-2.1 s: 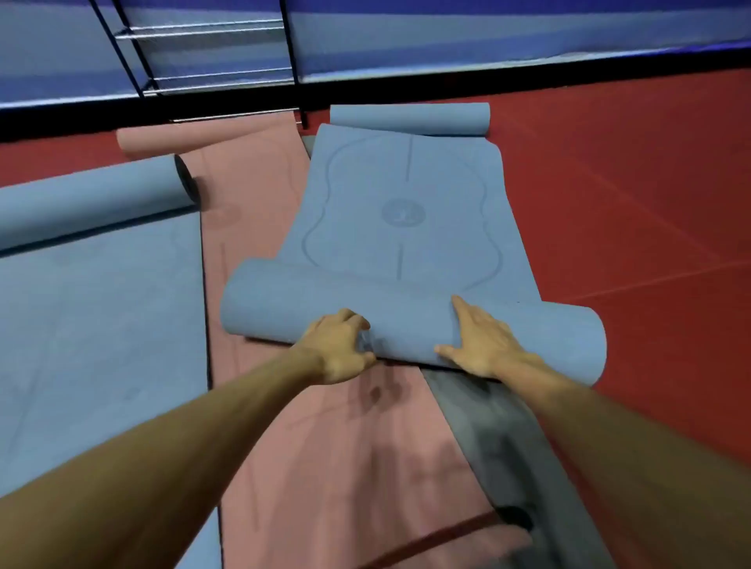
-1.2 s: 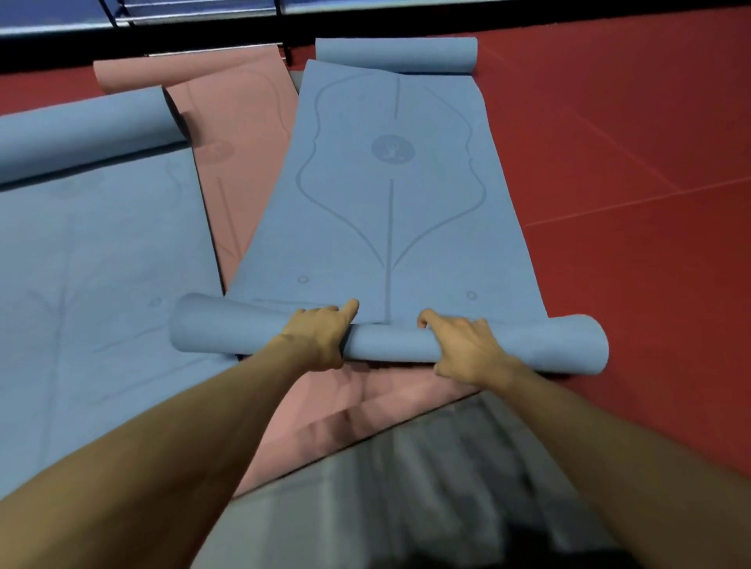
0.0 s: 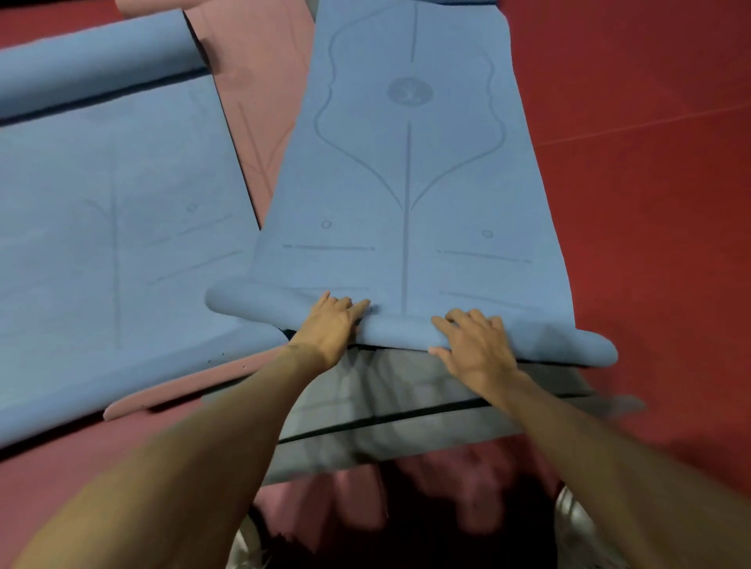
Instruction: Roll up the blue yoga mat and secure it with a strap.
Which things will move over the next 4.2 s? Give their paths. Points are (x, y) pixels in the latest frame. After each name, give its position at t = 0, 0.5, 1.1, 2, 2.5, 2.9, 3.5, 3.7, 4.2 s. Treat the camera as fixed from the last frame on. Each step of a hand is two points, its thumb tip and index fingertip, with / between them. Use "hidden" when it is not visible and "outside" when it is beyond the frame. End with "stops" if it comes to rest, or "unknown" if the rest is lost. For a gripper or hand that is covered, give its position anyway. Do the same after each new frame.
blue yoga mat: (407, 194) (406, 202) (416, 243) (416, 247) (417, 249) (416, 244) (417, 233) (417, 228) (417, 217)
left hand: (353, 324)/(367, 299) (354, 353)/(365, 335) (380, 400)/(382, 389) (369, 382)/(371, 380) (375, 372)/(372, 367) (373, 407)/(367, 385) (387, 354)/(386, 345) (383, 348)/(382, 340) (382, 359)/(386, 330)
right hand: (429, 340)/(431, 313) (440, 398)/(438, 376) (447, 403)/(457, 416) (455, 410)/(440, 395) (446, 412)/(444, 400) (447, 375)/(441, 364) (445, 414)/(451, 384) (450, 385)/(450, 378) (434, 346)/(436, 338)

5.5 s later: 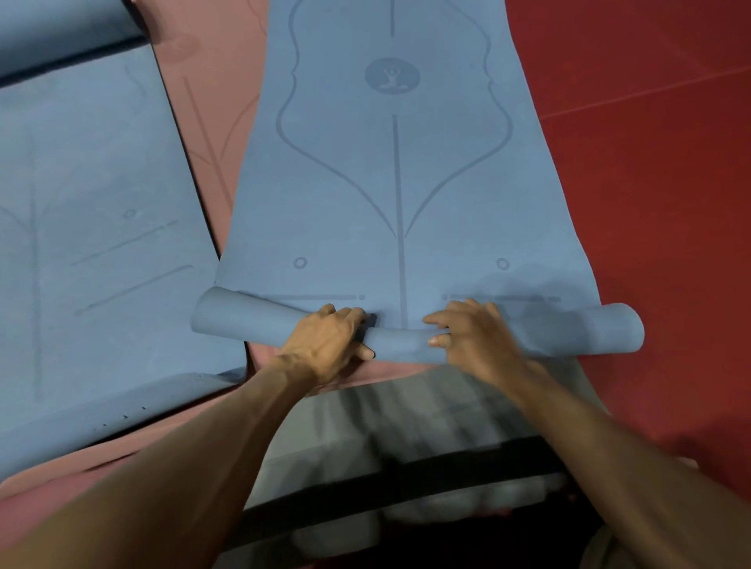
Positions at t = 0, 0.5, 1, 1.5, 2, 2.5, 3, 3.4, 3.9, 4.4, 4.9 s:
blue yoga mat: (400, 194) (397, 186) (397, 172) (397, 211) (397, 216) (393, 203) (395, 196) (391, 186) (393, 174) (393, 159) (388, 186)
left hand: (374, 346)/(362, 319) (375, 317)/(364, 305) (375, 349)/(351, 320) (375, 403)/(357, 369) (372, 363)/(367, 349) (377, 364)/(363, 344) (375, 337)/(379, 307) (377, 307)/(372, 294) (362, 299)/(348, 276) (360, 274)/(345, 262) (363, 347)/(342, 334)
right hand: (433, 334)/(427, 328) (426, 360)/(427, 329) (426, 338)/(430, 321) (426, 395)/(429, 374) (448, 428)/(426, 378) (432, 352)/(409, 329) (445, 340)/(432, 329) (422, 325)/(420, 302) (425, 276)/(424, 276) (410, 306)/(430, 260) (420, 378)/(435, 333)

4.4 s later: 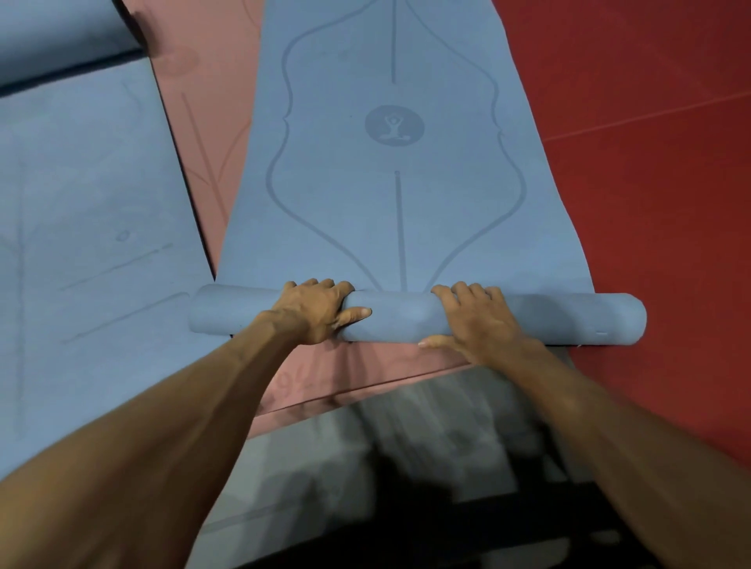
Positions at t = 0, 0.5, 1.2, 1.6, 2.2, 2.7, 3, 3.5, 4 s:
blue yoga mat: (400, 188) (396, 219) (393, 283) (390, 279) (388, 261) (385, 245) (386, 240) (385, 219) (381, 228)
left hand: (365, 306)/(348, 291) (369, 388)/(346, 370) (358, 503)/(347, 423) (350, 424)/(353, 396) (341, 406)/(345, 380) (366, 395)/(345, 351) (357, 353)/(351, 332) (348, 308)/(339, 320) (350, 382)/(335, 342)
right hand: (418, 342)/(437, 289) (429, 421)/(444, 369) (419, 483)/(438, 427) (415, 436)/(417, 395) (397, 415)/(409, 376) (393, 354)/(419, 360) (402, 351)/(420, 348) (395, 389)/(407, 312) (403, 411)/(409, 351)

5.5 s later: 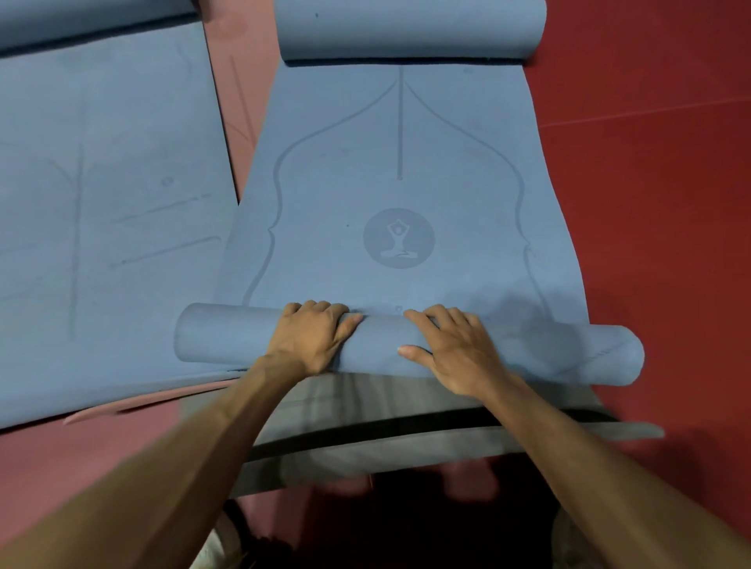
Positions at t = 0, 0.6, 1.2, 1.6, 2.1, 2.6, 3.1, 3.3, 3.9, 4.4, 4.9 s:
blue yoga mat: (401, 211) (400, 202) (400, 179) (400, 175) (399, 205) (400, 235) (402, 218) (404, 214) (406, 198) (407, 183) (408, 178)
left hand: (359, 317)/(347, 315) (371, 301)/(351, 277) (375, 260)/(358, 266) (363, 258)/(354, 257) (364, 340)/(344, 288) (360, 377)/(340, 327) (359, 322)/(347, 299) (360, 316)/(345, 303) (367, 305)/(340, 284) (366, 263)/(352, 257) (362, 265)/(359, 252)
right hand: (401, 346)/(410, 315) (406, 273)/(417, 287) (407, 310)/(435, 271) (411, 317)/(428, 258) (416, 357)/(427, 301) (411, 404)/(420, 345) (415, 351)/(424, 319) (420, 338)/(424, 317) (427, 275)/(425, 287) (411, 287)/(430, 271) (402, 316)/(417, 260)

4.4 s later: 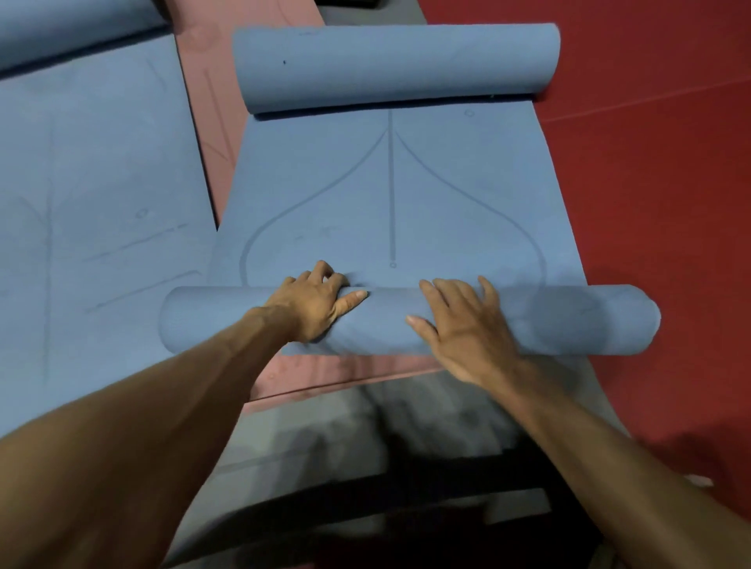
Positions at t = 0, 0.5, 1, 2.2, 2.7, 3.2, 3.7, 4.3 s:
blue yoga mat: (399, 202) (399, 197) (393, 246) (398, 258) (399, 242) (399, 225) (396, 220) (394, 254)
left hand: (359, 294)/(344, 284) (353, 301)/(351, 280) (346, 376)/(341, 324) (345, 337)/(344, 334) (363, 344)/(342, 305) (362, 286)/(347, 288) (354, 288)/(338, 278) (360, 369)/(334, 307)
right hand: (410, 320)/(430, 297) (402, 352)/(415, 285) (417, 399)/(423, 344) (409, 350)/(422, 330) (406, 298)/(414, 308) (420, 315)/(431, 287) (403, 346)/(420, 270) (407, 388)/(422, 311)

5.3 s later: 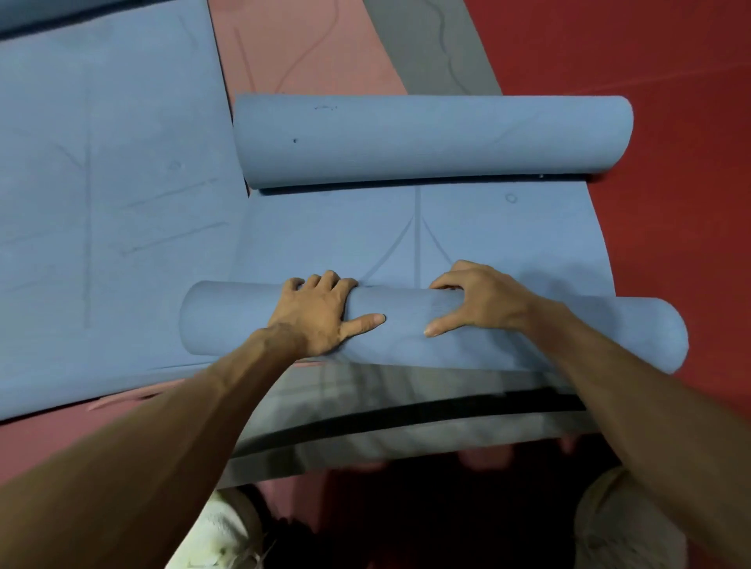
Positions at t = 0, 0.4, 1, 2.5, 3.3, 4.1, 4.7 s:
blue yoga mat: (428, 237) (426, 225) (432, 218) (420, 217) (433, 299) (435, 270) (441, 251)
left hand: (381, 316)/(356, 285) (390, 269)/(369, 276) (384, 274)/(363, 246) (394, 274)/(369, 233) (387, 369)/(360, 299) (379, 265)/(360, 242) (377, 238)/(367, 214)
right hand: (421, 330)/(426, 295) (437, 272)/(442, 270) (428, 249)/(430, 254) (451, 311)/(444, 244) (436, 383)/(444, 307) (435, 292)/(447, 277) (439, 244)/(466, 272)

